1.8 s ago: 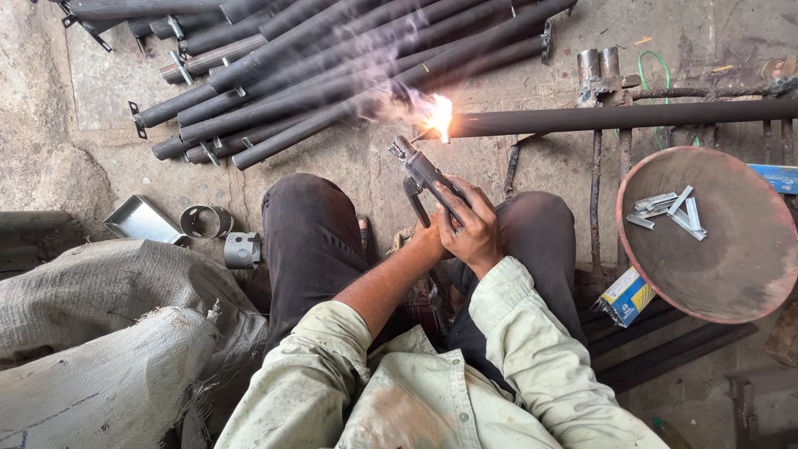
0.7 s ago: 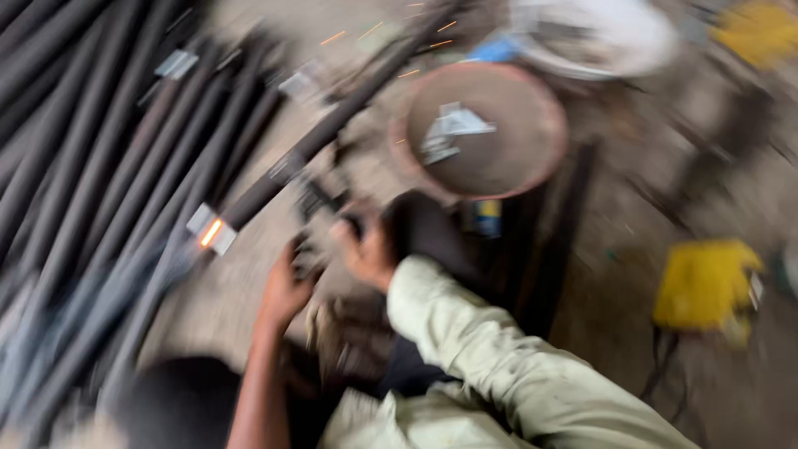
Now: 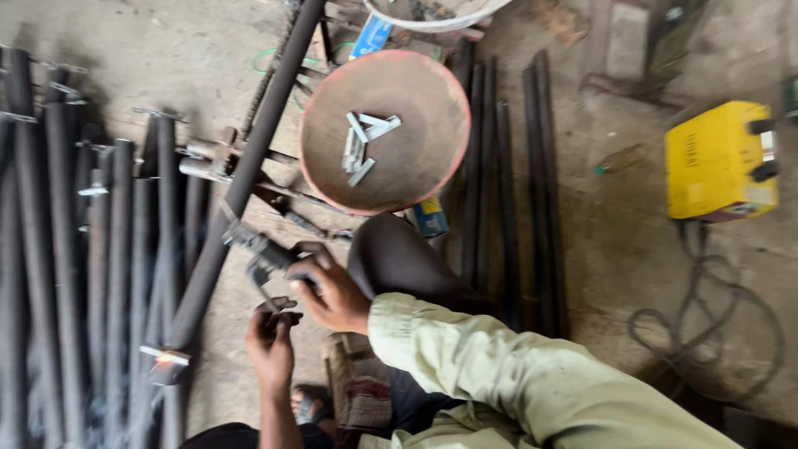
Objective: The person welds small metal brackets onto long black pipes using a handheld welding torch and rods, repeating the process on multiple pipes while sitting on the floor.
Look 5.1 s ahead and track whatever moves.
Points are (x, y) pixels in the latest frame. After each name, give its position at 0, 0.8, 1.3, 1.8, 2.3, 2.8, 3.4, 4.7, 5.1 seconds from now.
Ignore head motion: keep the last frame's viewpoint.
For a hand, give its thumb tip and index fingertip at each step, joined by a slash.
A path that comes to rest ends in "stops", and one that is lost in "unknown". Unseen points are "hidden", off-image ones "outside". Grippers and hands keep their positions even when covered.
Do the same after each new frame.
welding electrode holder with rod: (268, 256) (333, 184) (338, 201) (334, 224) (299, 262) (278, 275) (265, 274) (264, 277) (285, 263)
small silver metal bracket: hidden hidden (241, 299) (245, 366) (230, 364) (192, 390) (174, 411) (144, 428) outside
small dark flat metal piece: hidden hidden hidden hidden hidden hidden (219, 396) (210, 418) (198, 428)
left hand: (285, 317)/(283, 303) (324, 186)/(318, 184) (258, 321)/(258, 318) (272, 380)/(275, 382) (257, 362)/(254, 364) (229, 380)/(218, 380) (202, 398)/(208, 397) (181, 415)/(188, 414) (163, 439)/(176, 433)
right hand: (294, 285)/(292, 275) (299, 242)/(339, 209) (315, 234)/(335, 224) (315, 248)/(335, 230) (294, 295)/(321, 248) (276, 315)/(295, 249) (266, 319)/(283, 264) (266, 316)/(280, 260) (279, 305)/(302, 251)

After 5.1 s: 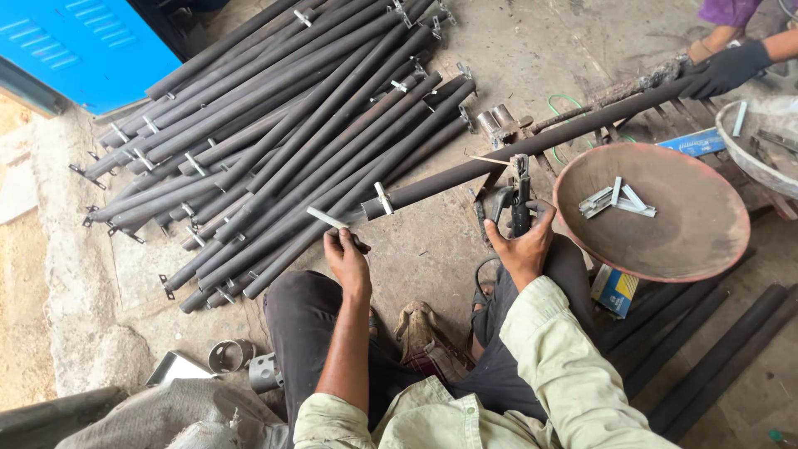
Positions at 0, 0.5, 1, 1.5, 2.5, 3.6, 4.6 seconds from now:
welding electrode holder with rod: (517, 200) (538, 203) (550, 201) (548, 199) (553, 202) (517, 187) (501, 192)
small silver metal bracket: (327, 220) (260, 240) (270, 243) (278, 241) (296, 234) (342, 223) (370, 222)
small dark flat metal piece: (359, 244) (306, 253) (319, 256) (321, 257) (335, 256) (360, 254) (385, 257)
left hand: (343, 229)/(348, 234) (280, 244)/(288, 246) (298, 249)/(300, 249) (302, 248)/(306, 250) (318, 244)/(323, 246) (357, 226)/(352, 227) (381, 242)/(379, 241)
right hand: (486, 220)/(533, 204) (506, 216)/(550, 207) (521, 214)/(566, 205) (520, 213)/(568, 202) (523, 216)/(568, 207) (480, 219)/(521, 201) (467, 219)/(507, 204)

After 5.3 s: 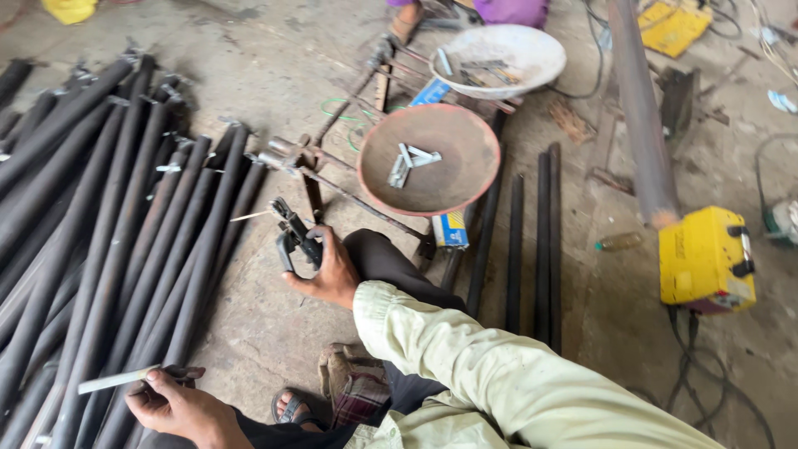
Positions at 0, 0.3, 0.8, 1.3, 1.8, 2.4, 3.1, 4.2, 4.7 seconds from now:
welding electrode holder with rod: (295, 233) (275, 273) (294, 282) (318, 264) (368, 228) (334, 251) (278, 303) (275, 312) (272, 309)
small silver metal bracket: (117, 379) (94, 417) (176, 357) (180, 342) (218, 324) (248, 312) stops
small dark flat metal piece: (185, 372) (170, 401) (218, 380) (224, 366) hidden hidden hidden hidden hidden
left hand: (149, 373)/(152, 376) (131, 403)/(137, 401) (195, 364)/(201, 368) (205, 350)/(207, 354) (237, 334)/(245, 341) (260, 321)/(268, 322) (257, 330)/(264, 330) (255, 326)/(265, 326) (255, 323)/(264, 324)
right hand: (287, 276)/(311, 230) (282, 314)/(292, 268) (296, 320)/(302, 274) (318, 303)/(330, 258) (361, 242)/(365, 225) (338, 271)/(339, 239) (284, 348)/(281, 292) (287, 353)/(275, 302) (284, 352)/(273, 300)

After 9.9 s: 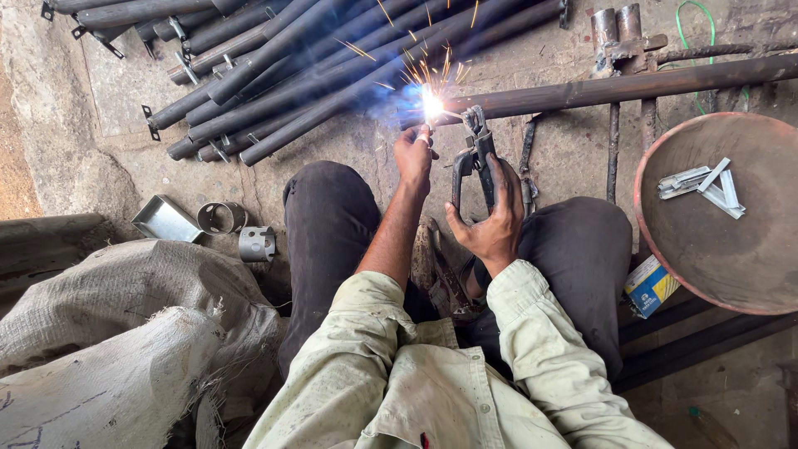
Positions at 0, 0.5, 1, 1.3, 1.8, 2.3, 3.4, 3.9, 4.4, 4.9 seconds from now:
welding electrode holder with rod: (480, 153) (486, 150) (482, 153) (481, 154) (482, 157) (542, 142) (411, 164) (408, 161) (412, 154) (398, 163)
left hand: (426, 125)/(431, 131) (426, 125)/(431, 130) (424, 127)/(430, 134) (425, 126)/(432, 133) (424, 126)/(429, 130) (416, 124)/(417, 131) (293, 89)/(287, 90) stops
right hand: (450, 203)/(492, 155) (451, 200)/(498, 155) (452, 202)/(494, 157) (451, 203)/(493, 156) (454, 200)/(500, 156) (517, 174)/(553, 133) (429, 199)/(422, 170) (428, 196)/(423, 167) (427, 193)/(428, 163) (424, 202)/(416, 176)

